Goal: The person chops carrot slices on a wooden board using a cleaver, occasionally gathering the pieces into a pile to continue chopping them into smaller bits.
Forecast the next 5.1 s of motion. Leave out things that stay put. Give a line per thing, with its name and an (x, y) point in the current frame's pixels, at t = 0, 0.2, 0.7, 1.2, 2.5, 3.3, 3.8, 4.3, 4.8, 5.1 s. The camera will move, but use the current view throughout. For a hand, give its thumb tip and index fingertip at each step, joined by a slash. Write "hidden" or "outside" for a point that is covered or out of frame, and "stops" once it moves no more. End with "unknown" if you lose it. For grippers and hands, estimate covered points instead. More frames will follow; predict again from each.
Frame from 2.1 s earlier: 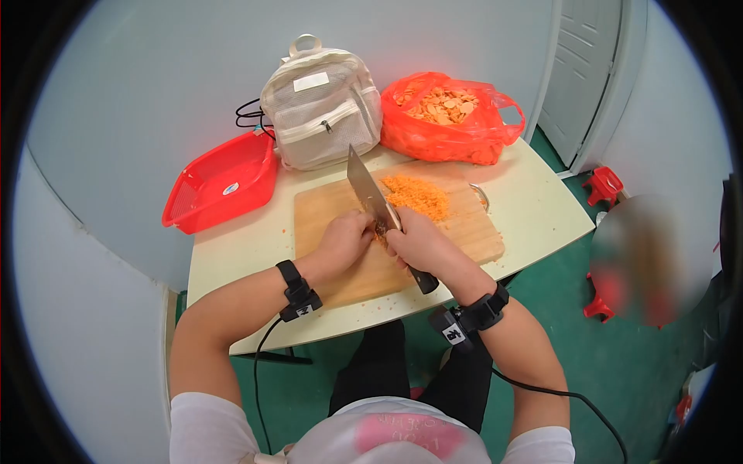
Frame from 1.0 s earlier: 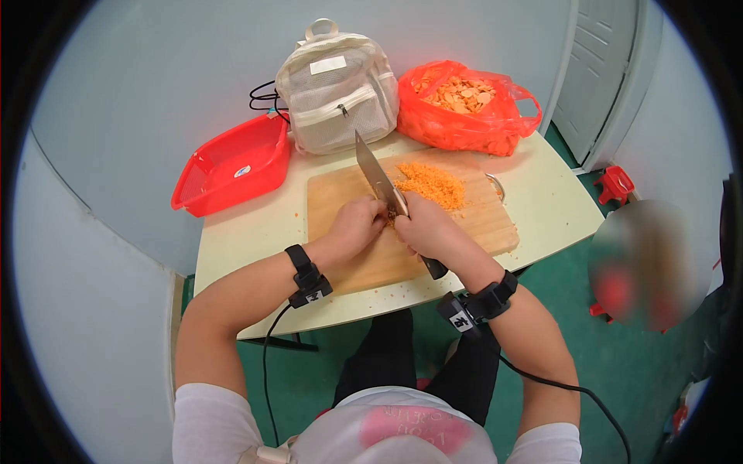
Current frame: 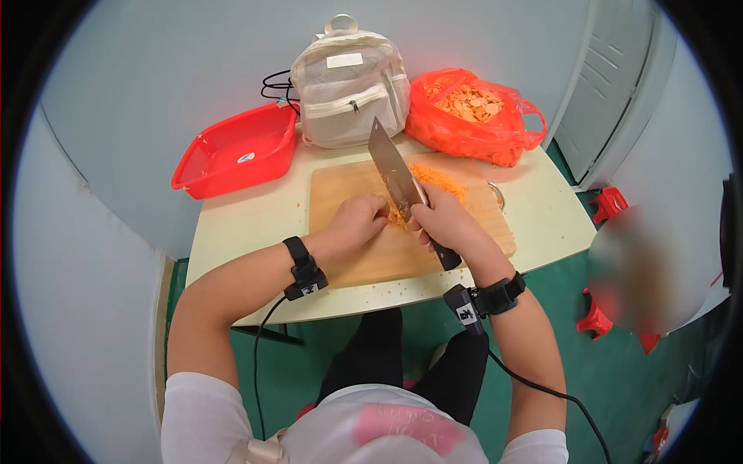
steel cleaver with black handle: (399, 177) (397, 184) (390, 185) (385, 185) (382, 185) (379, 184) (378, 185) (372, 183) (384, 180) (384, 187)
small bunch of carrot slices: (391, 215) (389, 215) (393, 217) (392, 217) (390, 219) (391, 218) (390, 219) (375, 217) (343, 226) (351, 229)
left hand: (382, 222)/(383, 214) (382, 222)/(382, 214) (383, 219)/(381, 216) (382, 218)/(381, 215) (380, 219)/(381, 217) (380, 219)/(380, 218) (380, 219)/(379, 217) (364, 219)/(360, 219) (344, 233)/(339, 223) (349, 240)/(347, 231)
right hand: (416, 210)/(412, 204) (416, 212)/(412, 206) (413, 213)/(408, 206) (409, 216)/(404, 211) (402, 218)/(399, 208) (403, 214)/(396, 205) (402, 213)/(398, 207) (396, 213)/(392, 204) (409, 213)/(404, 200) (411, 217)/(405, 205)

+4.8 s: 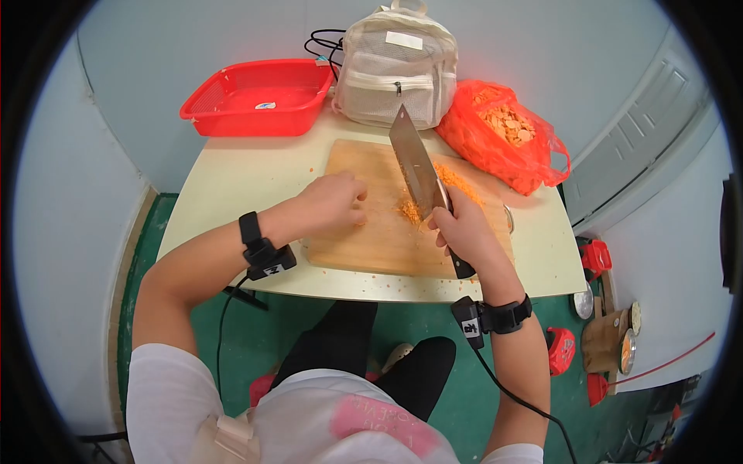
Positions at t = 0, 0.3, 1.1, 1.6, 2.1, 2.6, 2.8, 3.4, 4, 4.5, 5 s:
small bunch of carrot slices: (360, 206) (368, 212) (400, 216) (407, 211) (409, 217) (410, 218) (409, 218) (406, 214) (406, 216) stops
left hand: (360, 214)/(356, 202) (362, 223)/(362, 213) (396, 224)/(396, 212) (401, 214)/(401, 208) stops
right hand: (438, 214)/(433, 199) (440, 218)/(433, 204) (444, 221)/(439, 205) (444, 221)/(441, 206) (433, 218)/(430, 211) (431, 220)/(429, 211) (429, 217)/(427, 208) (427, 216)/(426, 207) (426, 217)/(427, 212) stops

